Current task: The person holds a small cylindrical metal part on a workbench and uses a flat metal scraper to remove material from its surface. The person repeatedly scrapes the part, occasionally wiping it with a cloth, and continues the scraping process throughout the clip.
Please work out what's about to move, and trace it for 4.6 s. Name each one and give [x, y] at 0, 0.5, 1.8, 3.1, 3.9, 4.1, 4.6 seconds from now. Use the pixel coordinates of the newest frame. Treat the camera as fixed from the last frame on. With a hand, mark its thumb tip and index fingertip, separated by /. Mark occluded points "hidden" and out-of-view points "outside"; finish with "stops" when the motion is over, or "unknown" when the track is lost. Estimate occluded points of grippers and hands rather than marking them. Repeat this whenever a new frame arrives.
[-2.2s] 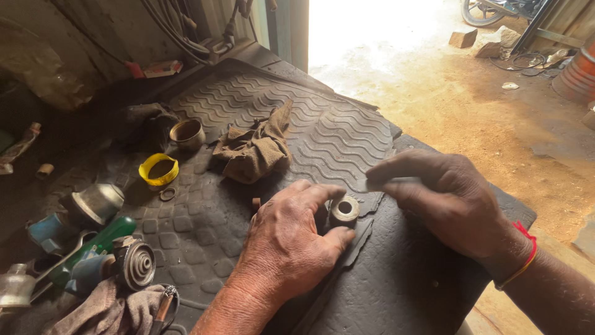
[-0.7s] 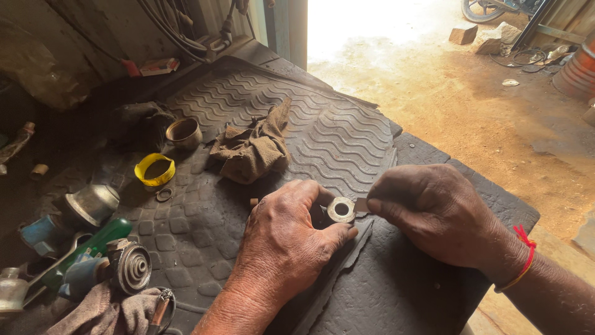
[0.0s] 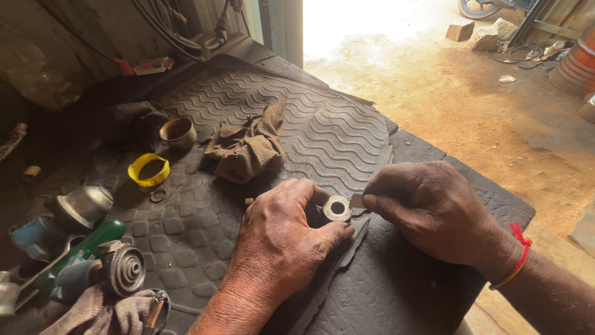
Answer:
flat metal scraper blade: [359, 201] [359, 201] [353, 212] [354, 207] [356, 178] [352, 192] [347, 221]
left hand: [346, 226]/[322, 207] [345, 225]/[322, 205] [346, 225]/[319, 211] [347, 229]/[320, 215] [351, 237]/[325, 189] [343, 231]/[325, 204] [350, 228]/[324, 210]
right hand: [362, 203]/[363, 198] [365, 205]/[365, 203] [358, 214]/[364, 214] [360, 212]/[362, 207] [373, 186]/[362, 177] [369, 198]/[356, 188] [360, 217]/[357, 214]

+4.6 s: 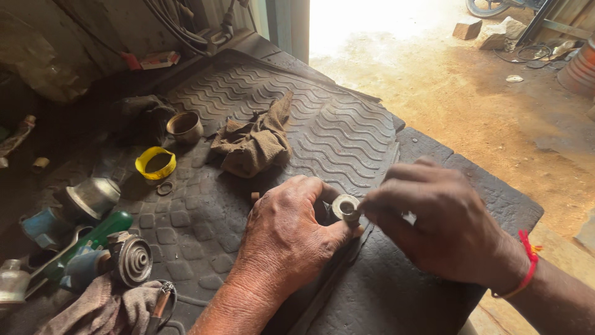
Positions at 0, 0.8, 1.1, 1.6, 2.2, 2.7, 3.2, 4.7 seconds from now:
flat metal scraper blade: [353, 216] [366, 180] [360, 197] [363, 201] [364, 203] [373, 189] [369, 203] [349, 194]
left hand: [357, 223]/[330, 205] [352, 229]/[338, 192] [352, 224]/[327, 204] [352, 223]/[329, 204] [352, 222]/[329, 204] [361, 236]/[336, 190] [358, 227]/[337, 209] [353, 220]/[326, 209]
right hand: [367, 212]/[364, 209] [382, 182]/[371, 176] [373, 196]/[372, 194] [372, 202]/[374, 200] [374, 202]/[376, 204] [385, 194]/[374, 180] [381, 207]/[369, 201] [355, 200]/[353, 189]

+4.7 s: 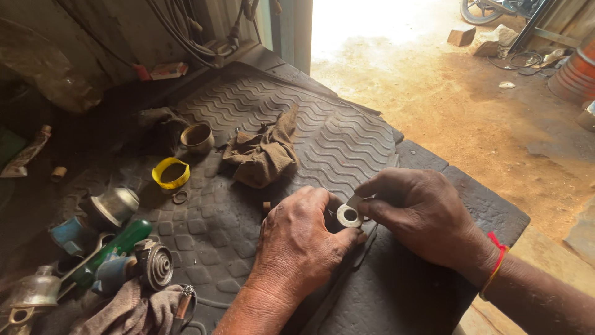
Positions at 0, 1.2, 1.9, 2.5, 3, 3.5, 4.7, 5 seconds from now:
flat metal scraper blade: [356, 202] [346, 212] [346, 216] [347, 220] [375, 175] [365, 184] [354, 206] [356, 202]
left hand: [361, 226]/[335, 216] [361, 233]/[332, 218] [361, 237]/[335, 216] [360, 232]/[331, 219] [362, 243]/[339, 195] [357, 237]/[338, 208] [357, 230]/[336, 216] [359, 230]/[338, 217]
right hand: [362, 207]/[360, 197] [348, 213]/[348, 211] [352, 221]/[347, 216] [357, 221]/[352, 219] [387, 188]/[374, 170] [379, 188]/[376, 184] [354, 212]/[350, 212] [358, 203]/[353, 198]

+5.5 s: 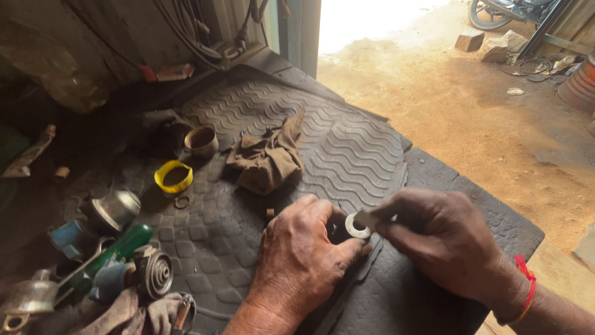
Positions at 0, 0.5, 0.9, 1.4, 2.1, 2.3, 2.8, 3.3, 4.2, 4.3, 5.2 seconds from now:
flat metal scraper blade: [365, 220] [356, 217] [359, 215] [358, 222] [392, 167] [397, 174] [383, 205] [376, 218] stops
left hand: [363, 240]/[339, 225] [363, 242]/[339, 225] [361, 241]/[339, 225] [362, 239]/[338, 223] [367, 245]/[342, 210] [362, 245]/[343, 209] [360, 242]/[341, 209] [364, 241]/[342, 213] [366, 240]/[349, 214] [365, 239]/[350, 215] [366, 240]/[355, 212]
right hand: [379, 226]/[368, 218] [372, 224]/[363, 217] [372, 220]/[364, 214] [365, 228]/[356, 222] [422, 198]/[401, 184] [407, 206]/[396, 190] [387, 215]/[383, 202] [388, 222]/[391, 211] [391, 226]/[385, 215] stops

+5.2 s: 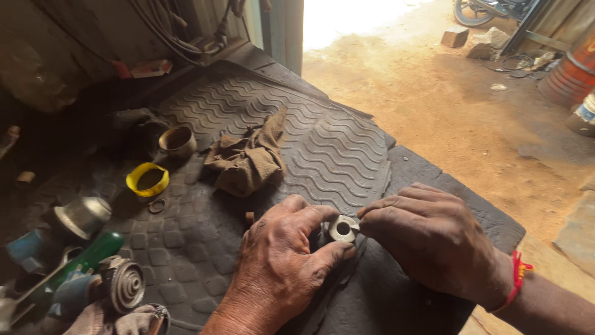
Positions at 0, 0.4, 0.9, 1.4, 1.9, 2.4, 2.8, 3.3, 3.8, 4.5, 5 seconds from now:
left hand: [348, 248]/[337, 217] [351, 247]/[339, 216] [352, 244]/[327, 220] [347, 246]/[333, 220] [355, 244]/[331, 220] [352, 246]/[335, 217] [351, 245]/[336, 217] [352, 245]/[338, 217] [362, 252]/[330, 208] [360, 249]/[334, 207] [350, 243]/[336, 212]

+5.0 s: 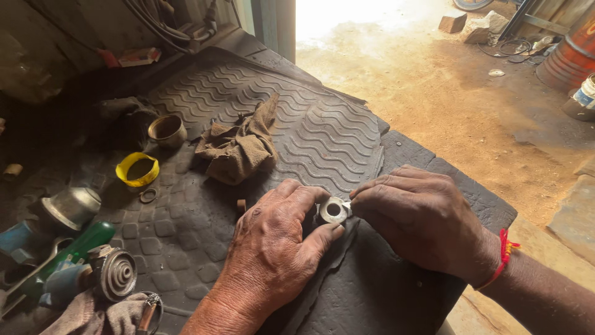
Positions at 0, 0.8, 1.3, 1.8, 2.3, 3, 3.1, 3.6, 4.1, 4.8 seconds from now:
right hand: [361, 216]/[359, 208] [362, 217]/[356, 208] [358, 216]/[353, 206] [356, 214]/[351, 206] [359, 214]/[354, 204] [356, 216]/[357, 207] [357, 216]/[356, 205] [357, 212]/[358, 202] [357, 214]/[356, 206] [363, 191]/[365, 185]

